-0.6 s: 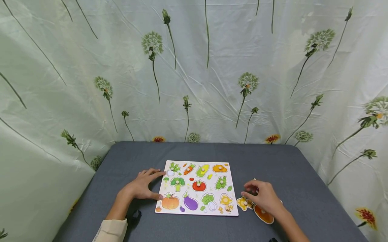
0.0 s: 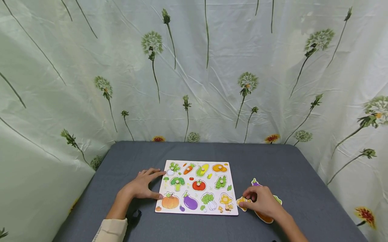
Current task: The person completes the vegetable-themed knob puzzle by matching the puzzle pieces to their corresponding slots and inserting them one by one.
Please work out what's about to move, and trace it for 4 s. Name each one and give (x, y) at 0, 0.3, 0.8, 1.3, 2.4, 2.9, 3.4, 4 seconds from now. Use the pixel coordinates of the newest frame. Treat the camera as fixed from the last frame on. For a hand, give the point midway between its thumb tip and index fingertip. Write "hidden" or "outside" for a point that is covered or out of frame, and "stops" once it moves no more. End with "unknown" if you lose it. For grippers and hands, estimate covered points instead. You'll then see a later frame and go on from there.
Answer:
orange pumpkin puzzle piece: (264, 214) (264, 214) (264, 214) (264, 213) (261, 197) (246, 184) (229, 178) (208, 181)
right hand: (240, 203) (241, 204) (243, 203) (254, 207) (260, 198) (245, 186) (226, 181) (206, 182)

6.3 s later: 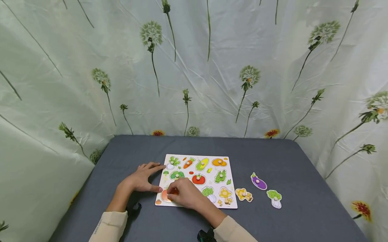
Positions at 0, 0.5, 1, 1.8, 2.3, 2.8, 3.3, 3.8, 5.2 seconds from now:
right hand: (165, 197) (165, 198) (166, 199) (193, 185) (221, 177) (243, 176) (251, 180) (255, 184) (255, 181)

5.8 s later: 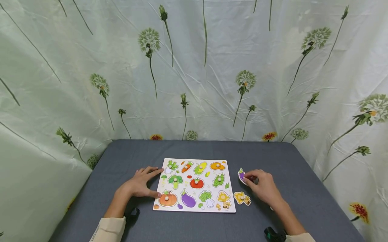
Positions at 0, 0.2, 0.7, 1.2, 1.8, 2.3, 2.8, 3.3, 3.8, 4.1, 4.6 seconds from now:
purple eggplant puzzle piece: (245, 178) (240, 177) (228, 178) (217, 180) (205, 184) (192, 190) (188, 197) stops
right hand: (243, 181) (238, 180) (225, 181) (214, 183) (201, 187) (189, 193) (183, 200) (182, 202) (182, 202) (188, 197) (210, 184)

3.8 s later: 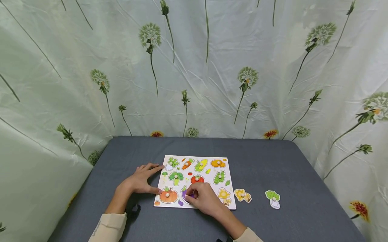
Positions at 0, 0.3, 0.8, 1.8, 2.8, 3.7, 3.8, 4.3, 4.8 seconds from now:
green and white cabbage puzzle piece: (273, 199) (273, 199) (273, 199) hidden (273, 199) (271, 194) (270, 193) (259, 185) (245, 180)
right hand: (183, 199) (189, 194) (211, 181) (250, 184) (272, 201) (271, 197) (269, 195) (259, 188) (245, 182)

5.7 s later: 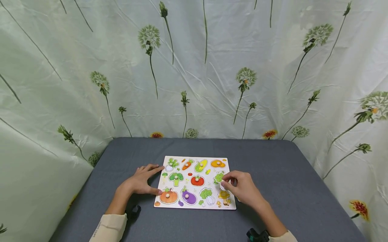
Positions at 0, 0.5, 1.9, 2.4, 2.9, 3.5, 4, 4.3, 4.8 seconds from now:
green and white cabbage puzzle piece: (222, 181) (214, 184) (205, 193) (207, 196) stops
right hand: (220, 185) (212, 188) (203, 197) (205, 199) (205, 198) (223, 186) (233, 185) (237, 187) (243, 192)

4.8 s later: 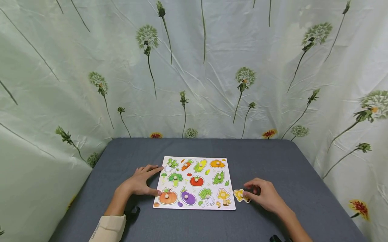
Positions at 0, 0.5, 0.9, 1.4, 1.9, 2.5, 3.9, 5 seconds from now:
yellow mushroom puzzle piece: (242, 196) (242, 196) (242, 196) (241, 195) (243, 191) (243, 189) (224, 193) (224, 196)
right hand: (243, 192) (243, 196) (241, 197) (240, 198) (243, 194) (242, 192) (223, 195) (223, 200)

